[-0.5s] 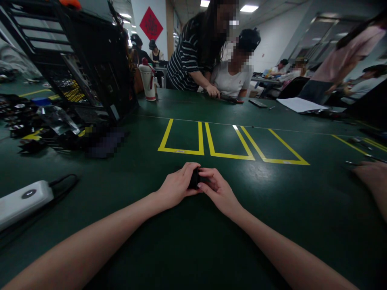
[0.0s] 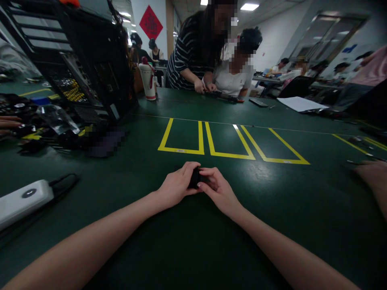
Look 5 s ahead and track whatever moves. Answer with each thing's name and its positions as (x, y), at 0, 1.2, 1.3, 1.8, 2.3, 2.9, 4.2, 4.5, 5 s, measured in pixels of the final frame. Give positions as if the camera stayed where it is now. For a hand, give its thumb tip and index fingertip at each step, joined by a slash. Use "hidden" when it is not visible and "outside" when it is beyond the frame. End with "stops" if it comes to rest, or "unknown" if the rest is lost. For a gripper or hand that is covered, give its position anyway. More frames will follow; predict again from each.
small round black plastic part: (195, 177) (192, 173) (191, 172) (191, 170) (179, 199) outside (131, 193) (186, 172) (191, 167)
left hand: (199, 190)/(200, 167) (198, 184)/(194, 162) (197, 183)/(194, 162) (198, 178)/(193, 158) (185, 218)/(186, 184) outside/(143, 280) (138, 200)/(141, 184) (190, 180)/(192, 165) (197, 178)/(197, 158)
right hand: (200, 185)/(199, 174) (204, 184)/(203, 170) (203, 185)/(204, 169) (204, 182)/(204, 169) (206, 217)/(202, 195) outside/(158, 282) (240, 252)/(233, 238) (206, 193)/(202, 184) (196, 168)/(194, 162)

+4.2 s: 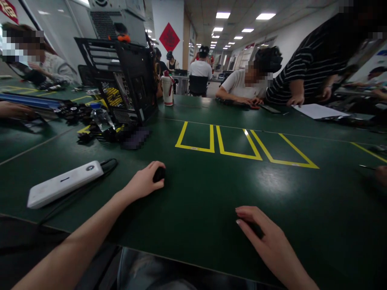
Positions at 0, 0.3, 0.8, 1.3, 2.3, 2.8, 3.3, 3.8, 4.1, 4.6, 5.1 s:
small round black plastic part: (159, 174) (200, 163) (205, 160) stops
left hand: (164, 180)/(165, 169) (204, 170)/(206, 158) (209, 169)/(210, 153) (208, 170)/(211, 153) stops
right hand: (242, 221)/(237, 214) (216, 179)/(213, 172) (209, 161)/(207, 156) (209, 167)/(208, 158) (210, 166)/(210, 160) stops

